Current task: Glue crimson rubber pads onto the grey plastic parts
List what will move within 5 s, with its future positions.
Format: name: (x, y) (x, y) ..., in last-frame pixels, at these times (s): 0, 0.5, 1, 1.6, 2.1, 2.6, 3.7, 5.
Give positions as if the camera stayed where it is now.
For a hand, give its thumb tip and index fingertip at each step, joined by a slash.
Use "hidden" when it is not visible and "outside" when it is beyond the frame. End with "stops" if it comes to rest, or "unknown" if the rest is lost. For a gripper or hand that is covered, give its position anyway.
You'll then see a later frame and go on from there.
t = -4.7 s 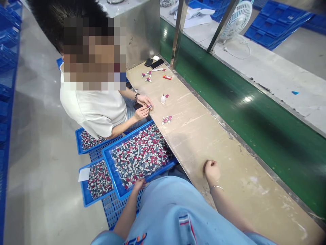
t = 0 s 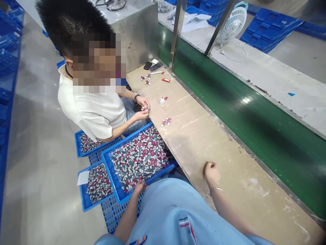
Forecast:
grey plastic part with crimson pad: (145, 108) (145, 108) (145, 108) (145, 108) (145, 108) (145, 108) (181, 162) (183, 173)
left hand: (148, 179)/(146, 181) (147, 179)/(146, 181) (147, 180)/(146, 181) (148, 179)/(146, 181) (149, 178)/(148, 181) (148, 177)/(147, 179) (181, 164)/(181, 158) (178, 173)/(175, 173)
right hand: (206, 162)/(209, 164) (206, 162)/(209, 164) (206, 162)/(208, 164) (206, 162)/(209, 164) (206, 162)/(209, 164) (206, 160)/(209, 162) (183, 153)/(184, 167) (177, 173)/(177, 172)

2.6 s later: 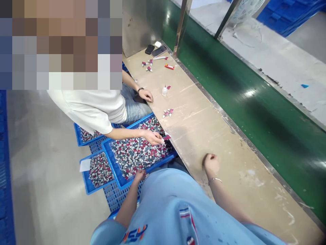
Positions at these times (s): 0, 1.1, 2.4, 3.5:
grey plastic part with crimson pad: (166, 137) (178, 152) (176, 161) (172, 150)
left hand: (148, 167)/(147, 168) (182, 155)/(182, 150) (178, 164)/(175, 164) (181, 159)/(176, 140)
right hand: (206, 152)/(209, 154) (185, 145)/(185, 158) (178, 164)/(177, 163) (181, 156)/(177, 153)

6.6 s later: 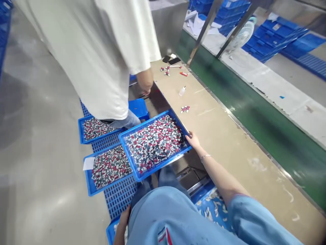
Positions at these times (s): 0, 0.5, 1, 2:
small bunch of grey and crimson parts: (185, 109) (183, 109) (183, 120) hidden
right hand: (183, 133)/(185, 131) (179, 109)/(181, 107) (181, 123)/(182, 122) (155, 135)/(157, 132)

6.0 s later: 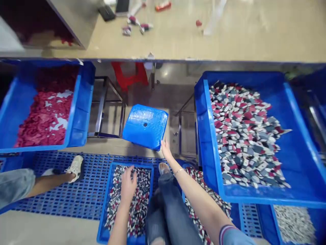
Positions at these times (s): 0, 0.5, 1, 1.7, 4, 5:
grey plastic part with crimson pad: (175, 133) (175, 133) (165, 133) hidden hidden hidden
blue plastic stool: (146, 126) (146, 126) (146, 126) (146, 126) hidden (151, 116)
left hand: (136, 169)/(135, 168) (140, 131)/(136, 124) (140, 131)/(137, 124) (273, 214)/(246, 135) unknown

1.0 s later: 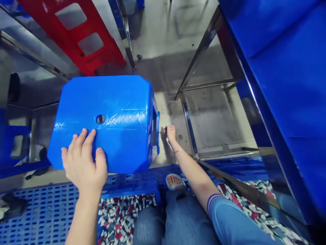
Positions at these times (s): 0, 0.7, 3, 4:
blue plastic stool: (102, 122) (102, 122) hidden (121, 73)

